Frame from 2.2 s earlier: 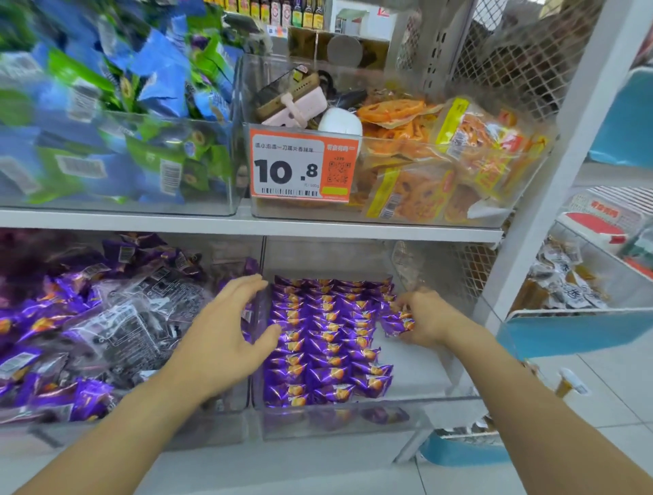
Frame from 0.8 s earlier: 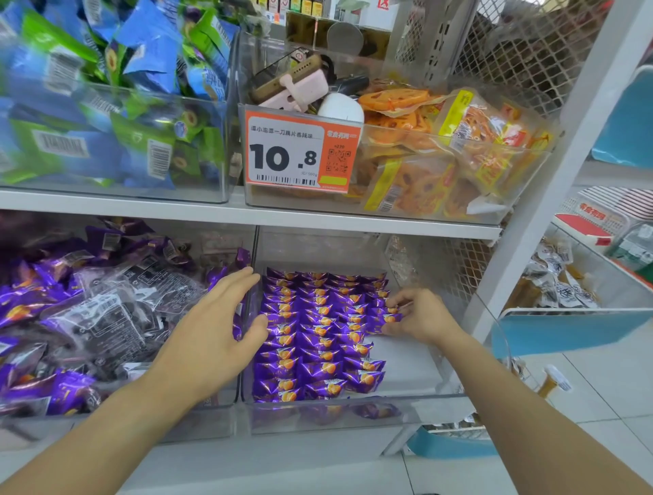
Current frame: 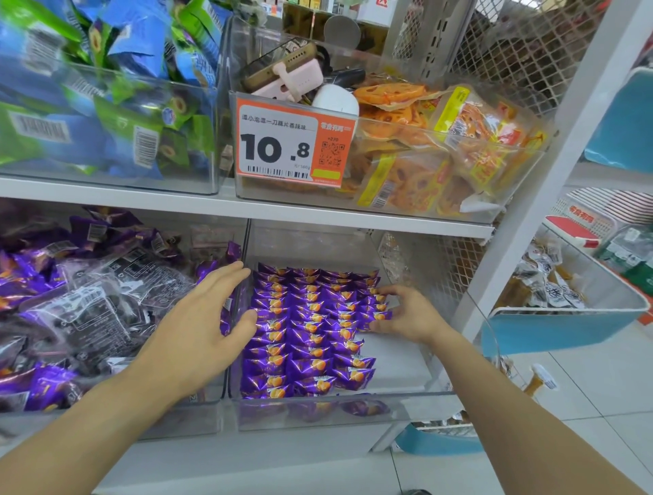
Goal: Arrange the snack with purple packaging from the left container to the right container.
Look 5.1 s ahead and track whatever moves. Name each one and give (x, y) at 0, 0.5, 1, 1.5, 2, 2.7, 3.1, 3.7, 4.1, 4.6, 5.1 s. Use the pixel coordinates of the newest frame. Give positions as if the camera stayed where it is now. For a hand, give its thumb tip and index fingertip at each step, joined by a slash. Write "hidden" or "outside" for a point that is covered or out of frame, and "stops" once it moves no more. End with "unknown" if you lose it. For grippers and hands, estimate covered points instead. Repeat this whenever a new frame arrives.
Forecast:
purple snack packet: hidden hidden hidden hidden hidden (60, 264) (41, 229) (202, 293) (311, 305) (326, 318) (323, 322)
purple snack packet: hidden hidden hidden hidden hidden (79, 258) (101, 248) (284, 285) (352, 317) (378, 334) (374, 318)
left hand: (252, 312)/(251, 266) (252, 313)/(251, 266) (242, 301)/(243, 274) (76, 326)/(58, 275) (51, 276)/(33, 251) (60, 275)/(44, 256) (45, 242)/(29, 229) (207, 313)/(212, 287) (307, 323)/(325, 294) (327, 319)/(334, 284) (314, 321)/(333, 313)
right hand: (367, 327)/(377, 292) (367, 331)/(378, 293) (324, 281)/(327, 283) (121, 286)/(127, 242) (113, 274)/(133, 247) (78, 273)/(66, 252) (96, 252)/(92, 229) (275, 291)/(263, 286) (355, 329)/(334, 306) (393, 344)/(379, 306) (380, 323)/(378, 296)

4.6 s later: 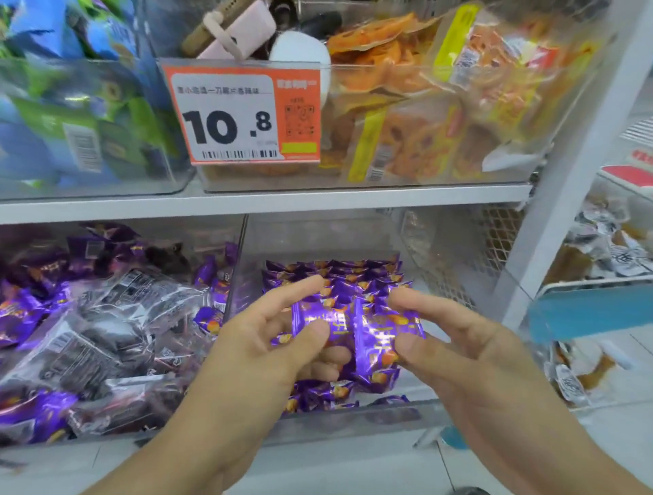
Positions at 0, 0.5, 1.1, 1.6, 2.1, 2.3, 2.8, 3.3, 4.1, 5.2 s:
purple snack packet: (322, 322) (320, 327) (321, 333) (312, 317) (342, 321) (348, 324) (390, 324) (396, 329) (395, 335) hidden
purple snack packet: (386, 339) (381, 318) (358, 338) (348, 323) (379, 340) (393, 337) (423, 325) (413, 324) (402, 321) hidden
left hand: (325, 322)/(330, 280) (310, 326)/(331, 315) (311, 309)/(320, 328) (298, 292)/(323, 321) (344, 338)/(348, 319) (362, 353)/(357, 316) (334, 333)/(320, 291) (254, 339)/(243, 282) (247, 342)/(238, 282) (96, 374)/(101, 319)
right hand: (403, 352)/(386, 301) (386, 324)/(387, 289) (375, 352)/(373, 300) (364, 324)/(362, 295) (367, 350)/(361, 304) (370, 371)/(362, 312) (401, 351)/(397, 310) (401, 349)/(400, 312) (405, 351)/(403, 315) (195, 290)/(205, 271)

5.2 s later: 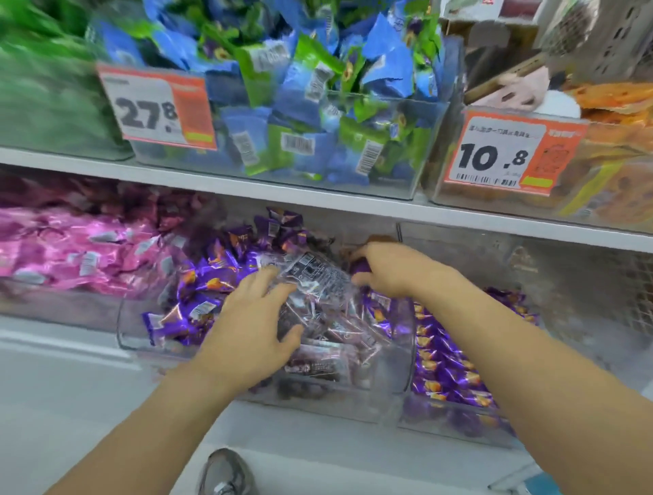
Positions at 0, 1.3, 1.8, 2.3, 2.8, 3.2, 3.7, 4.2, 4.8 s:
purple snack packet: hidden (378, 286) (470, 312) (498, 334) (504, 311) (507, 307) (567, 350) (554, 384) (545, 395)
purple snack packet: (360, 267) (417, 302) (557, 304) (558, 310) (537, 338) (532, 336) (612, 373) (578, 382) (553, 382)
left hand: (302, 329)/(295, 287) (364, 301)/(370, 285) (476, 315)/(479, 282) (496, 306)/(504, 318) (499, 297)/(522, 321) (532, 319)/(523, 319) (577, 363)/(561, 350) (540, 402)/(535, 382) (523, 389)/(512, 377)
right hand: (354, 281)/(357, 266) (414, 280)/(403, 301) (553, 314)/(518, 302) (583, 321)/(550, 306) (529, 334)/(524, 328) (533, 336)/(534, 336) (572, 374)/(561, 353) (573, 399)/(552, 369) (557, 416)/(548, 377)

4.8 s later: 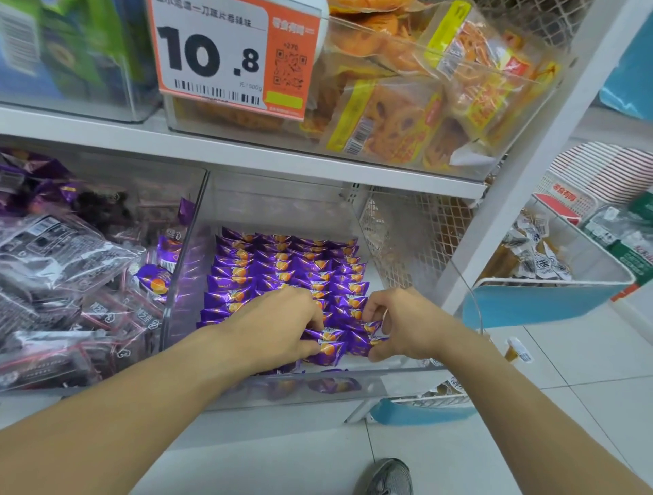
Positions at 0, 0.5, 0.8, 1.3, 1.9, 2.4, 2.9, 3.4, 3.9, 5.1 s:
purple snack packet: (154, 281) (154, 281) (154, 281) (149, 278) (143, 276) outside outside (24, 282) (226, 272) (315, 263)
purple snack packet: hidden hidden hidden hidden hidden hidden outside outside (192, 249) (283, 236)
left hand: (327, 341)/(323, 330) (330, 339)/(328, 325) (328, 340)/(324, 327) (236, 279)/(227, 290) outside outside outside outside (190, 236)/(196, 235) (281, 235)/(289, 232)
right hand: (365, 358)/(363, 322) (375, 352)/(370, 320) (377, 350)/(375, 317) (268, 271)/(261, 271) (141, 282)/(134, 273) outside outside/(6, 280) (19, 269)/(29, 268) (206, 274)/(226, 263) (307, 308)/(323, 269)

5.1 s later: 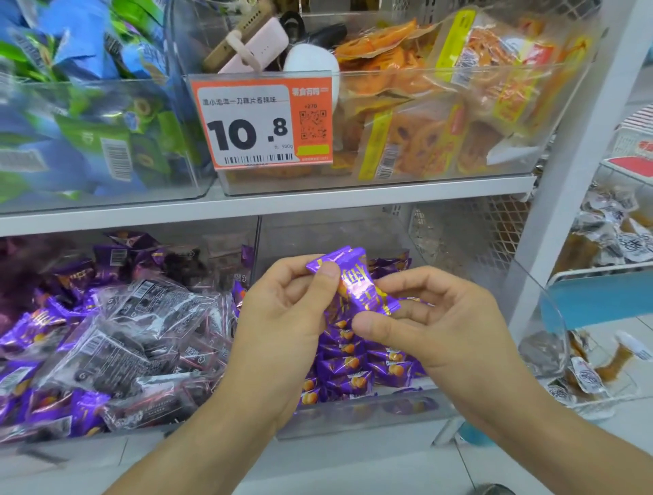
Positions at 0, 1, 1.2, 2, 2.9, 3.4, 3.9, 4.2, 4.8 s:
purple snack packet: (365, 289) (393, 305) (402, 308) (446, 335) (445, 366) (437, 368) (439, 364) (435, 366) (423, 374)
purple snack packet: (333, 267) (375, 310) (383, 300) (435, 342) (425, 365) (423, 363) (424, 362) (422, 362) (406, 369)
left hand: (331, 267)/(338, 263) (373, 283)/(389, 296) (397, 294)/(393, 294) (394, 348)/(399, 346) (399, 387)/(403, 369) (394, 390)/(401, 386) (404, 399)/(400, 391) (401, 396)/(397, 392) (397, 398)/(391, 393)
right hand: (364, 334)/(375, 293) (396, 310)/(378, 270) (405, 314)/(395, 253) (448, 358)/(438, 324) (459, 382)/(439, 365) (458, 377)/(441, 367) (445, 377)/(452, 372) (445, 365)/(446, 364) (431, 389)/(424, 373)

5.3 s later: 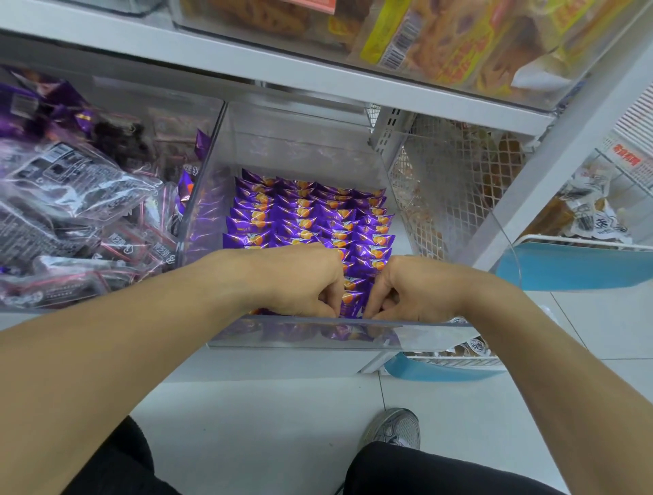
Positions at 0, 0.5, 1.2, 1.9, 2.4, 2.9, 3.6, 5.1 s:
purple snack packet: (364, 302) (354, 305) (353, 308) (385, 304) hidden hidden hidden hidden
purple snack packet: (353, 300) (341, 302) (338, 311) (367, 304) hidden hidden hidden hidden
purple snack packet: hidden hidden hidden hidden hidden outside outside (278, 197)
purple snack packet: hidden hidden hidden hidden hidden hidden outside (232, 188)
left hand: (338, 318)/(335, 323) (333, 294)/(347, 294) (331, 294)/(328, 297) (323, 256)/(318, 267) outside/(14, 206) outside outside (233, 196)/(232, 191)
right hand: (366, 319)/(361, 324) (349, 319)/(344, 314) (363, 325)/(356, 311) (365, 255)/(368, 259) (4, 235)/outside outside (12, 153)/(23, 132) (252, 210)/(267, 205)

